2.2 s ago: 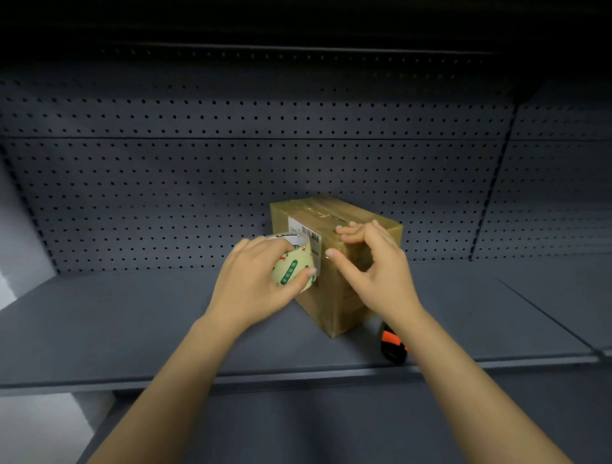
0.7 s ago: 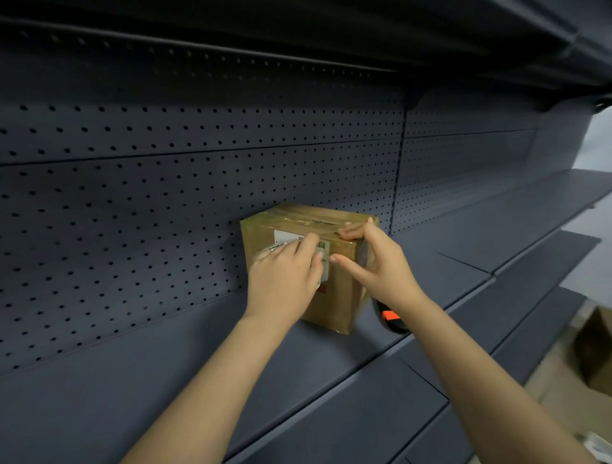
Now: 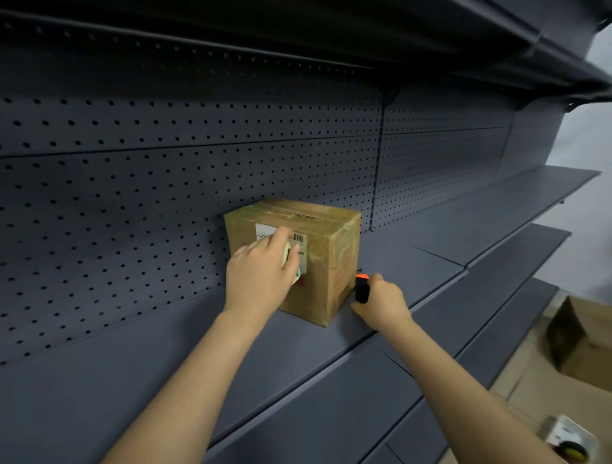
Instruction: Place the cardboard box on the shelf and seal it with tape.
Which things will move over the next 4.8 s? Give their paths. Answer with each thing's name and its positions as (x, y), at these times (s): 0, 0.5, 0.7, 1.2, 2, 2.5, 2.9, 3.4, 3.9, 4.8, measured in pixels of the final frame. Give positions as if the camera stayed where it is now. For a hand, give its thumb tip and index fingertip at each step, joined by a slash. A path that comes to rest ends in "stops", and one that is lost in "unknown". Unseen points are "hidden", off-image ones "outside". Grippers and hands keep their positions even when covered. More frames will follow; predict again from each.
roll of packing tape with green print: (285, 260) (286, 259) (285, 260) (286, 263) (287, 262) (285, 264) (287, 264) (255, 266) (256, 274) (249, 278)
black and orange utility knife: (362, 288) (380, 258) (352, 272) (326, 294) (381, 271) (365, 279) (371, 297) stops
left hand: (291, 247)/(286, 244) (292, 247)/(287, 242) (292, 248)/(286, 243) (290, 246)/(284, 244) (290, 247)/(284, 245) (292, 248)/(287, 244) (293, 248)/(288, 244) (261, 251)/(257, 251) (258, 256)/(255, 254) (249, 258)/(244, 256)
right hand: (353, 301)/(369, 291) (385, 266)/(387, 251) (349, 282)/(350, 262) (325, 302)/(325, 292) (374, 283)/(384, 263) (358, 282)/(374, 279) (348, 248)/(346, 236) (314, 248)/(317, 230) (308, 259)/(318, 233) (276, 268)/(288, 250)

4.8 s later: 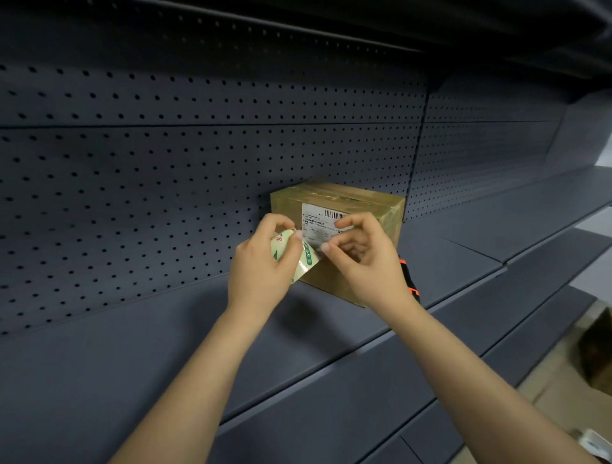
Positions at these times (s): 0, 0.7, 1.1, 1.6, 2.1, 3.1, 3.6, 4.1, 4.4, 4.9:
roll of packing tape with green print: (293, 255) (308, 257) (315, 257) (317, 257) (298, 269) (282, 307) stops
left hand: (297, 234)/(293, 232) (307, 236)/(306, 233) (316, 235)/(315, 232) (317, 235)/(315, 231) (311, 254)/(297, 237) (357, 227)/(351, 217) (376, 235)/(351, 207) (376, 251)/(359, 229) (373, 253)/(363, 235) (379, 239)/(358, 224)
right hand: (323, 246)/(336, 228) (336, 258)/(358, 241) (343, 255)/(364, 241) (344, 251)/(348, 243) (324, 265)/(329, 259) (398, 239)/(397, 236) (383, 217)/(375, 210) (384, 233)/(375, 212) (383, 230)/(373, 211) (388, 221)/(377, 210)

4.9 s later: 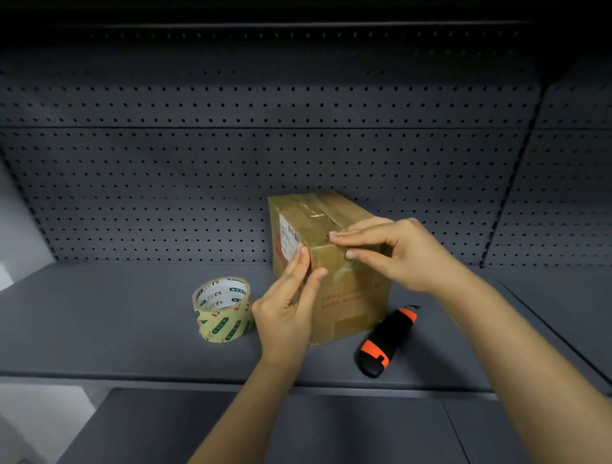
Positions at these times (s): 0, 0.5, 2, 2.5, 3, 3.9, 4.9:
tall cardboard box with red print: (328, 265) (327, 266) (318, 258) (314, 256) (306, 254) (319, 218) (564, 269)
left hand: (325, 271)/(298, 246) (302, 249)/(303, 218) (308, 278)/(328, 236) (316, 270)/(329, 226) (327, 243)/(338, 237) (268, 193)/(266, 181) (519, 250)/(473, 205)
right hand: (348, 254)/(331, 235) (329, 273)/(330, 242) (315, 277)/(325, 242) (312, 249)/(326, 247) (338, 254)/(342, 247) (372, 243)/(390, 223) outside

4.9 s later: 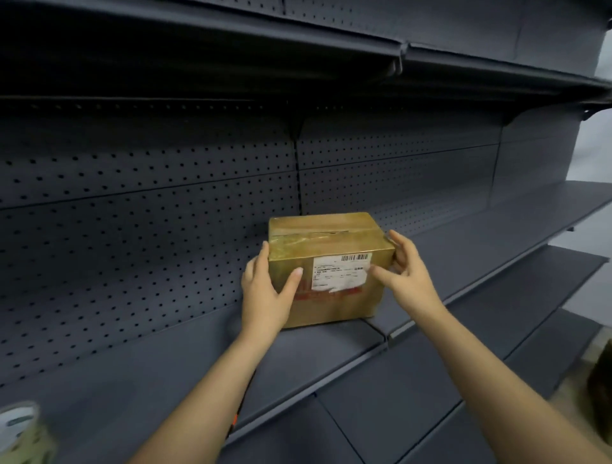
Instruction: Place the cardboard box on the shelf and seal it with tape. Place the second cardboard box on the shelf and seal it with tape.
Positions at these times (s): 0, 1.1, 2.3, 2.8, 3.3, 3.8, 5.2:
tall cardboard box with red print: (329, 269) (295, 263) stops
left hand: (298, 265)/(263, 238) (249, 296)/(243, 295) unknown
right hand: (367, 268)/(386, 234) (315, 293)/(323, 284) unknown

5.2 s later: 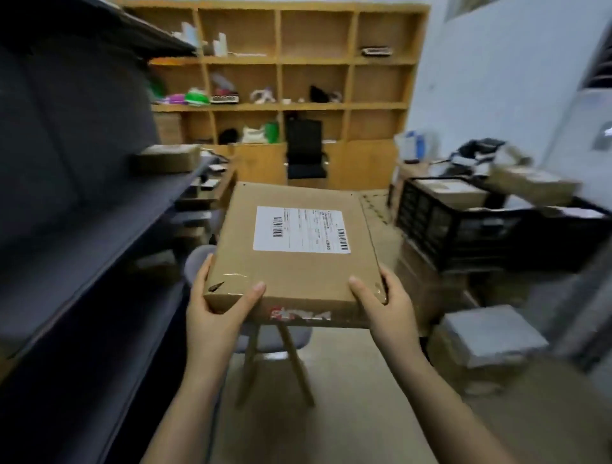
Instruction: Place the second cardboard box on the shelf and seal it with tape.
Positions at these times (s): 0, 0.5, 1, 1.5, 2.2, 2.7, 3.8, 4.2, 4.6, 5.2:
flat cardboard box with torn sticker: (296, 251) outside hidden hidden outside outside outside outside outside outside
left hand: (262, 289)/(220, 249) outside unknown
right hand: (351, 280)/(362, 265) outside unknown

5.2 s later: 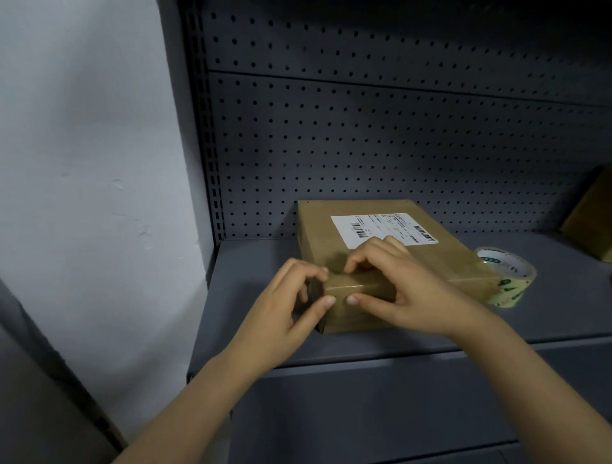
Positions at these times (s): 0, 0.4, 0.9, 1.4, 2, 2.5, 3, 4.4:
roll of packing tape with green print: (508, 276) (508, 276) (508, 276) (508, 276) (510, 279) (586, 273) (610, 287) outside
left hand: (331, 295)/(331, 279) (334, 294)/(334, 281) (403, 299)/(396, 292) (562, 329)/(559, 319) (517, 293)/(508, 272) (607, 283)/(580, 267) outside/(587, 257) outside
right hand: (348, 296)/(345, 276) (347, 296)/(339, 280) (445, 317)/(442, 308) outside (595, 314)/(585, 301) outside outside outside

